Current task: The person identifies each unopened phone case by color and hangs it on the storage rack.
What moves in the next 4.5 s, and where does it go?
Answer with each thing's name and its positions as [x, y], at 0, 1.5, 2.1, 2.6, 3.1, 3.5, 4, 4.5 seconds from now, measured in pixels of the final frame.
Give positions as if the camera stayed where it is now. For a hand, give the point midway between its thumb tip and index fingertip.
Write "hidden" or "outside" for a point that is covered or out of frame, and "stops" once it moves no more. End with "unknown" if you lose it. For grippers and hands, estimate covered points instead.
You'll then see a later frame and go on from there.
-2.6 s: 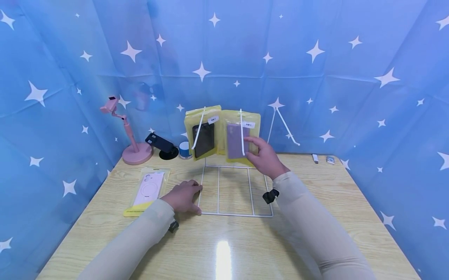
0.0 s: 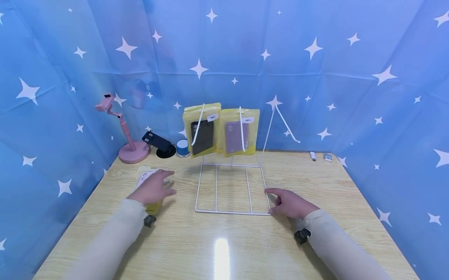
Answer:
pink phone case in yellow packaging: [146, 187] [149, 189] [150, 187] [152, 183] [160, 179] [178, 180] [201, 184] [222, 184]
left hand: [180, 181] [151, 182] [152, 179] [153, 175] [160, 172] [177, 174] [200, 179] [222, 180]

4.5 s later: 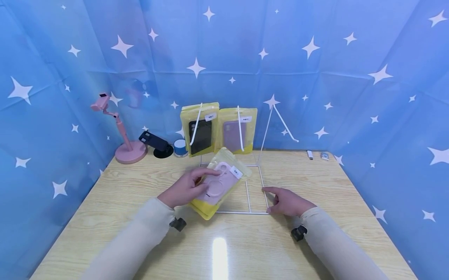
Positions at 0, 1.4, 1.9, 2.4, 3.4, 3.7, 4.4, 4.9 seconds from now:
pink phone case in yellow packaging: [220, 184] [268, 163] [274, 162] [275, 160] [271, 150] [270, 146] [269, 138] [269, 134]
left hand: [220, 180] [264, 165] [267, 163] [269, 161] [267, 150] [268, 145] [267, 135] [267, 133]

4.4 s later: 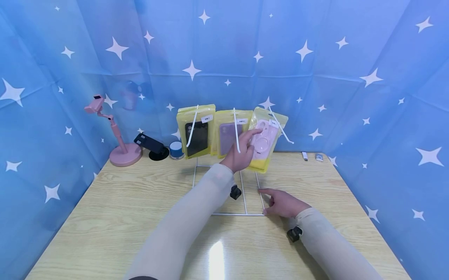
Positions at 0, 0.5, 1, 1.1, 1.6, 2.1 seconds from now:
pink phone case in yellow packaging: [265, 140] [264, 135] [262, 132] [261, 132] [260, 132] [267, 130]

